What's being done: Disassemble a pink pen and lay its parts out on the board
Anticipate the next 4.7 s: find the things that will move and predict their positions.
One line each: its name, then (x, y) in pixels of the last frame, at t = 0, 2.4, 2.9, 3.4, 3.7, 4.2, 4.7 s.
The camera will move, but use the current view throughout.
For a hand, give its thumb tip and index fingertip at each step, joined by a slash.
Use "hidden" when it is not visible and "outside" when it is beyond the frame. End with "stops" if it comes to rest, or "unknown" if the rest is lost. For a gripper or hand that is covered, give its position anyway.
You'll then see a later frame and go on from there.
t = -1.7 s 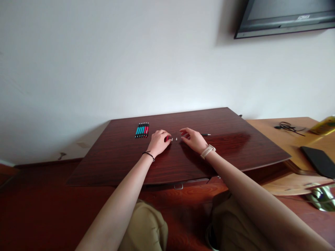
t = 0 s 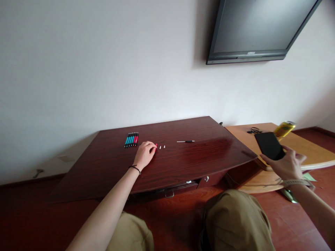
black smartphone: (270, 146) hidden (265, 151) stops
white ink refill: (181, 142) (181, 142) (180, 142) (169, 142) (164, 145) stops
right hand: (259, 155)/(280, 146) (240, 131)/(241, 131) (186, 143)/(185, 142) (177, 142)/(175, 143) (172, 145)/(170, 146) (170, 145)/(169, 146) (193, 139)/(192, 139)

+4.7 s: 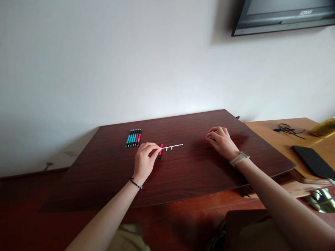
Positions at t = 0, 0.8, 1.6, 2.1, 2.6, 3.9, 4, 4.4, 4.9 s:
white ink refill: (172, 146) (174, 145) (168, 143) (153, 148) (151, 150) (150, 153) stops
black pen grip section: hidden (208, 140) (209, 141) (209, 141) (209, 141) (210, 141) (209, 138) (203, 140) (176, 149)
left hand: (160, 149)/(161, 151) (161, 148)/(162, 151) (161, 152)/(161, 152) (151, 161)/(154, 159) (149, 160)/(153, 159) (154, 156)/(159, 157) (155, 156)/(161, 157) (162, 156)/(168, 157) (162, 146)/(171, 145)
right hand: (208, 139)/(206, 139) (202, 139)/(200, 138) (174, 144)/(168, 140) (162, 147)/(151, 145) (165, 146)/(156, 144) (215, 142)/(209, 136) (215, 142)/(209, 137) (209, 141)/(204, 137) (182, 149)/(177, 144)

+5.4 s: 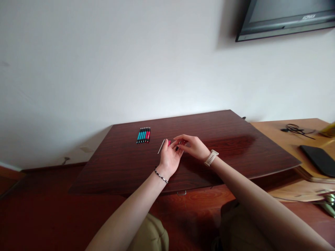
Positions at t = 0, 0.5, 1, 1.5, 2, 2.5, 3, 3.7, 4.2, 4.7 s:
black pen grip section: (179, 142) (188, 134) hidden hidden hidden hidden hidden hidden hidden hidden
left hand: (168, 139)/(179, 139) (168, 140)/(176, 139) (165, 139)/(175, 137) (168, 140)/(178, 140) (170, 141)/(180, 141) (183, 151)/(186, 149) (191, 166)/(196, 167) stops
right hand: (179, 146)/(175, 140) (192, 132)/(188, 127) (178, 149)/(181, 148) (177, 151)/(179, 150) (179, 152)/(180, 150) (187, 146)/(188, 144) (185, 147)/(187, 146) (185, 148)/(185, 146) (183, 145)/(184, 143) (183, 146)/(183, 142)

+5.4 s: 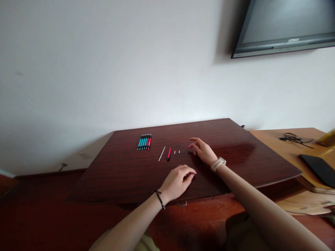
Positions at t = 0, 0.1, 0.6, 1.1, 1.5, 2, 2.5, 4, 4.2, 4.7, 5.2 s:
black pen grip section: hidden hidden hidden (181, 156) (179, 157) (194, 145) (195, 143) (190, 148) (189, 150) stops
left hand: (192, 175)/(197, 176) (191, 171)/(195, 172) (187, 161)/(187, 161) (178, 152)/(176, 162) (178, 151)/(173, 166) (173, 149)/(170, 164) (177, 153)/(177, 156) (192, 170)/(197, 169) (192, 170)/(196, 169) (191, 166)/(194, 165) (184, 160)/(189, 155)
right hand: (191, 145)/(190, 140) (193, 144)/(191, 139) (185, 154)/(184, 142) (185, 155)/(184, 150) (182, 158)/(181, 158) (194, 147)/(195, 145) (197, 144)/(193, 139) (190, 152)/(190, 145) (189, 154)/(189, 147) (190, 150)/(191, 142) (186, 160)/(184, 153)

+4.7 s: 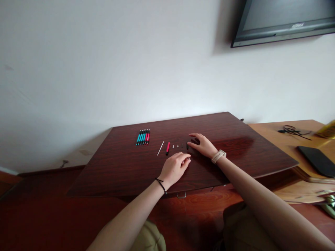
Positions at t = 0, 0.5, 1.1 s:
left hand: (188, 160)/(192, 158) (182, 154)/(187, 149) (185, 159)/(190, 157)
right hand: (188, 144)/(189, 136) (184, 154)/(182, 147) (196, 139)/(199, 139)

